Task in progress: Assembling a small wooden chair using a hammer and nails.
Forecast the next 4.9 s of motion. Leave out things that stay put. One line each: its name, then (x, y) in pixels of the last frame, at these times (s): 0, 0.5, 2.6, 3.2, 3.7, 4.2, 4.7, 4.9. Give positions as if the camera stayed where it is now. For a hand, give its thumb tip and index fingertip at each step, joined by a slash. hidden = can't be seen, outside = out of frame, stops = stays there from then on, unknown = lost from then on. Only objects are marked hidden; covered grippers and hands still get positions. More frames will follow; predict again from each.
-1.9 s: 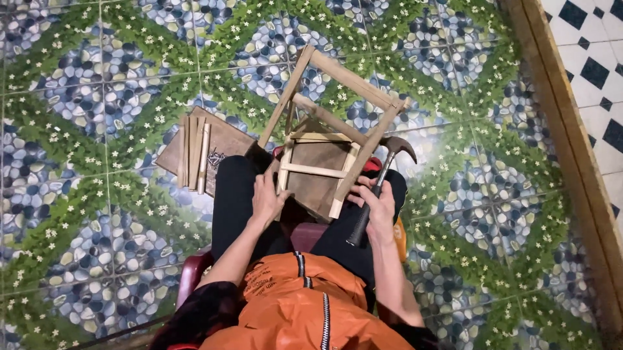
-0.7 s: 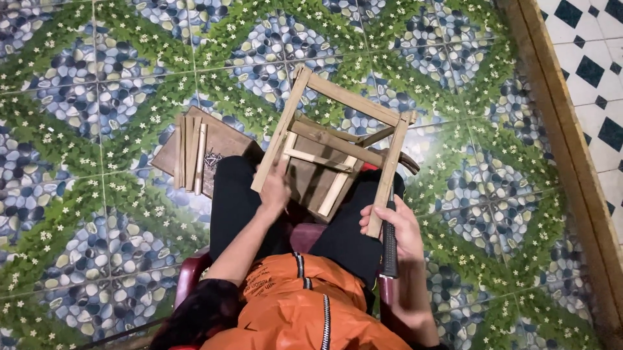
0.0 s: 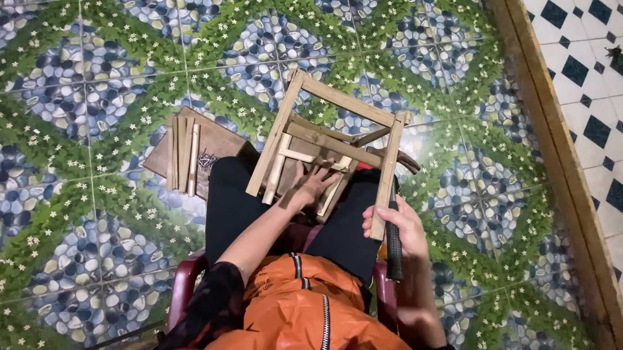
small wooden chair frame: (331, 151) (324, 148) (328, 163) (323, 163) (324, 159) (321, 151) stops
claw hammer with black grip: (393, 212) (384, 216) (391, 225) (386, 224) (384, 223) (362, 205) (339, 228) (338, 226)
left hand: (321, 207)/(338, 172) (315, 218)/(336, 185) (330, 229)/(337, 185) (327, 231)/(327, 184) (317, 201)/(328, 173) (314, 203)/(318, 176) (306, 194)/(314, 176) (305, 192)/(312, 173)
right hand: (378, 208)/(382, 203) (370, 210)/(372, 205) (376, 219)/(373, 221) (375, 216)/(370, 210) (373, 215)/(371, 211) (350, 210)/(355, 199) (332, 236)/(335, 225) (333, 236)/(338, 224)

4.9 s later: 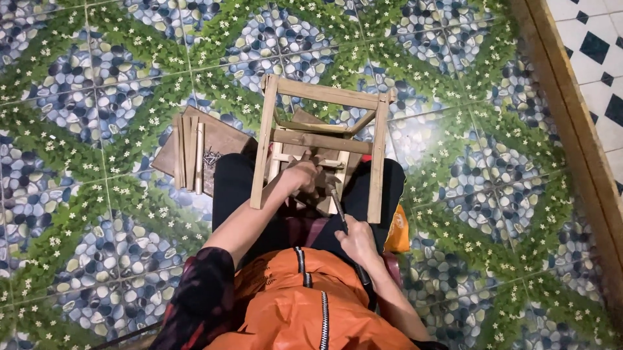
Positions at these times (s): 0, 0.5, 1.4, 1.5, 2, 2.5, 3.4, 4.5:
claw hammer with black grip: (344, 222) (343, 222) (358, 202) (359, 201) (360, 204) (361, 199) stops
left hand: (311, 189)/(318, 169) (313, 189)/(317, 173) (317, 187)/(317, 168) (306, 190)/(309, 170) (318, 153)/(331, 151) (324, 198)/(327, 170) (320, 200)/(322, 165) (319, 200)/(323, 165)
right hand: (338, 232)/(344, 219) (342, 238)/(347, 221) (350, 208)/(357, 196) (353, 209)/(359, 198) (352, 213)/(355, 204) (354, 206)/(361, 194) stops

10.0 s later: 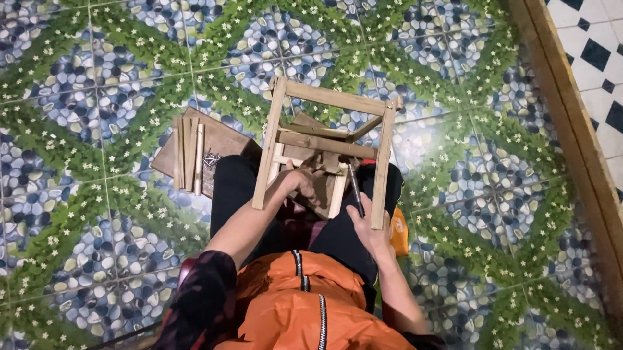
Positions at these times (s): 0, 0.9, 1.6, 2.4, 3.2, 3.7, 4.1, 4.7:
right hand: (348, 210)/(358, 199) (351, 216)/(356, 205) (353, 209)/(354, 201) (350, 209)/(355, 199) (356, 205)/(357, 197) (355, 208)/(356, 201) (361, 205)/(360, 197) (360, 203)/(357, 201)

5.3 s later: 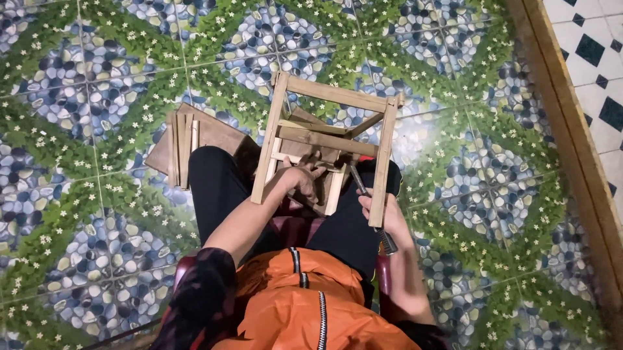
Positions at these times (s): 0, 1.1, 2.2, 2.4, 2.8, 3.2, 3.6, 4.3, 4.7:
small wooden chair frame: (327, 142) (325, 144) (333, 147) (337, 144) (339, 141) (340, 140) (338, 143) (333, 149) (332, 147)
claw hammer with black grip: (365, 195) (361, 200) (385, 193) (388, 190) (390, 188) (391, 188) (388, 192) stops
left hand: (317, 203)/(322, 169) (301, 166)/(293, 157) (276, 104)/(283, 107) (280, 102)/(283, 99) (285, 105)/(286, 100) (284, 106)/(285, 103) (284, 113)/(282, 108) (289, 123)/(280, 119) (277, 125)/(272, 115)
right hand: (360, 200)/(358, 195) (351, 208)/(354, 195) (374, 193)/(398, 165) (378, 192)/(402, 164) (384, 188)/(393, 173) (396, 179)/(388, 166) (381, 189)/(385, 168) (385, 189)/(379, 171) (383, 191)/(376, 178)

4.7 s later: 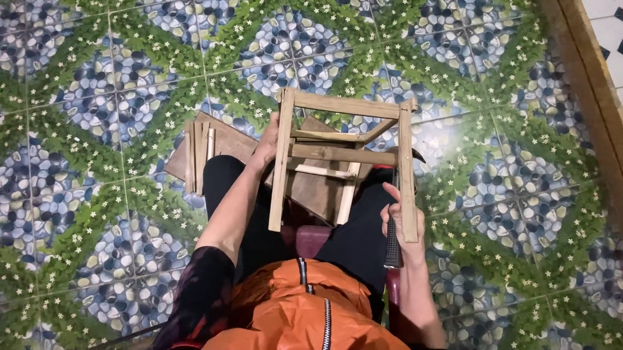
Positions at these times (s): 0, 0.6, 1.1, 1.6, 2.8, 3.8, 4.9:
small wooden chair frame: (343, 157) (343, 158) (341, 158) (340, 159) (330, 156) (312, 172) (319, 171)
claw hammer with black grip: (394, 206) (394, 207) (393, 208) (394, 207) (378, 237) (408, 202) (356, 110)
left hand: (288, 133)/(285, 122) (277, 117)/(290, 127) (285, 132)/(288, 125) (287, 133)/(287, 135) (282, 112)/(286, 109) (276, 130)/(278, 116) (289, 146)/(290, 116)
right hand: (393, 205)/(386, 191) (392, 205)/(387, 184) (391, 205)/(386, 185) (390, 204)/(386, 188) (362, 233)/(370, 249) (386, 212)/(386, 199) (346, 142)/(351, 130)

